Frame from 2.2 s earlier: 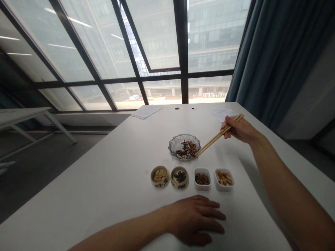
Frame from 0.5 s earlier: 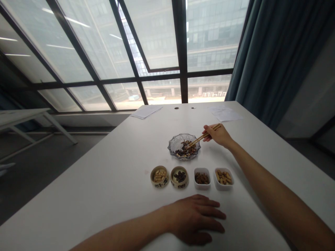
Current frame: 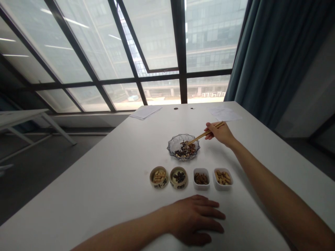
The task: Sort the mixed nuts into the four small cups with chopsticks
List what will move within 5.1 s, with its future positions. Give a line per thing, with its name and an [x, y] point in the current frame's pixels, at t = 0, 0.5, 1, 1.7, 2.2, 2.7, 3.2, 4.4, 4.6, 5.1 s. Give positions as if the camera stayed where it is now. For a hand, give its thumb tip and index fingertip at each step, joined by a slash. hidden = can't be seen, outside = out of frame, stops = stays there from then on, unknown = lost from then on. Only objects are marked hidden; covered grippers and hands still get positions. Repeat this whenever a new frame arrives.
pair of wooden chopsticks: [206, 133] [201, 138] [215, 144] [211, 130] [204, 137] [203, 137] [207, 134] [210, 129] [205, 134] [202, 138]
right hand: [205, 123]/[205, 131] [200, 128]/[201, 136] [218, 124]/[217, 135] [217, 117]/[213, 127] [203, 128]/[204, 135] [202, 126]/[203, 135] [208, 118]/[208, 130] [214, 114]/[212, 125] [204, 121]/[206, 131] [199, 125]/[202, 135]

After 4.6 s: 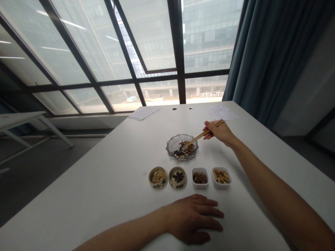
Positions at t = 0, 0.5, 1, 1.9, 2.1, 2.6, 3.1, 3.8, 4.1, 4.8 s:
pair of wooden chopsticks: [204, 134] [200, 138] [201, 138] [202, 137] [202, 137] [201, 137] [199, 140] [199, 149] [197, 149] [202, 135]
small dark seed: hidden hidden hidden hidden hidden hidden [176, 159] [181, 173] hidden hidden
right hand: [202, 120]/[204, 130] [198, 125]/[201, 135] [200, 124]/[201, 134] [198, 129]/[201, 136] [199, 129]/[201, 136] [198, 125]/[201, 135] [203, 122]/[202, 134] [199, 132]/[199, 142] [199, 134]/[199, 142] [199, 125]/[201, 132]

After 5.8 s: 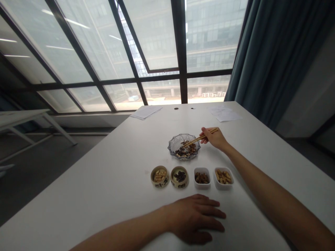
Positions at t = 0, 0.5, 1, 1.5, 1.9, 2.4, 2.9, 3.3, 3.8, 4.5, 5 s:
pair of wooden chopsticks: [200, 138] [203, 136] [201, 138] [200, 138] [201, 138] [201, 138] [205, 135] [204, 136] [200, 146] [201, 139] [210, 138]
left hand: [211, 244]/[223, 231] [211, 244]/[223, 231] [211, 244]/[224, 232] [211, 244]/[223, 231] [211, 244]/[223, 231] [211, 244]/[223, 232] [211, 244]/[223, 231] [211, 244]/[222, 231] [211, 243]/[223, 232] [211, 244]/[223, 232] [212, 245]/[220, 242]
right hand: [201, 127]/[200, 136] [204, 125]/[202, 134] [200, 129]/[201, 136] [200, 129]/[201, 136] [201, 127]/[202, 136] [200, 128]/[201, 137] [204, 126]/[204, 134] [203, 127]/[204, 135] [203, 128]/[204, 138] [207, 123]/[205, 133] [217, 125]/[215, 135]

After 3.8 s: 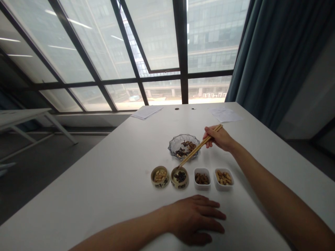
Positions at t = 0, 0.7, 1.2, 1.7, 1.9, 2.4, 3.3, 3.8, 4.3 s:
pair of wooden chopsticks: [200, 146] [201, 140] [211, 138] [214, 145] [211, 141] [216, 136] [216, 136] [209, 143] [213, 140]
left hand: [211, 245]/[223, 233] [211, 246]/[223, 233] [212, 247]/[220, 244] outside [214, 249]/[223, 248] [220, 250]/[235, 233] outside/[227, 240] outside/[229, 243] outside/[230, 246]
right hand: [204, 128]/[204, 138] [208, 124]/[206, 134] [218, 125]/[216, 135] [219, 132]/[216, 142] [218, 128]/[216, 138] [224, 120]/[222, 132] [215, 124]/[217, 134] [206, 130]/[209, 140] [210, 126]/[212, 137]

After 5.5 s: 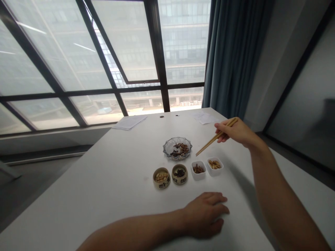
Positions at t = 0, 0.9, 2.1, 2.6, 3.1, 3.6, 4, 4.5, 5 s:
pair of wooden chopsticks: [217, 137] [198, 139] [199, 140] [195, 142] [200, 137] [214, 146] [212, 143] [199, 139] [195, 142]
right hand: [211, 124]/[217, 133] [193, 133]/[197, 141] [195, 130]/[197, 140] [192, 134]/[195, 143] [197, 127]/[200, 137] [204, 133]/[213, 144] [203, 133]/[210, 143] [195, 129]/[198, 138] [191, 135]/[194, 142]

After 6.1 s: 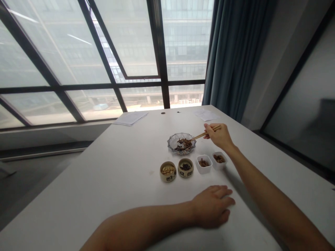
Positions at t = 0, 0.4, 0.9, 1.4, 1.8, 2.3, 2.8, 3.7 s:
pair of wooden chopsticks: [205, 134] [226, 129] [222, 136] [219, 133] [210, 132] [196, 133] [196, 133] [226, 135]
right hand: [203, 124]/[204, 133] [220, 116]/[222, 126] [212, 124]/[219, 135] [212, 120]/[215, 131] [206, 122]/[206, 131] [194, 123]/[196, 130] [195, 121]/[196, 130] [228, 116]/[229, 128]

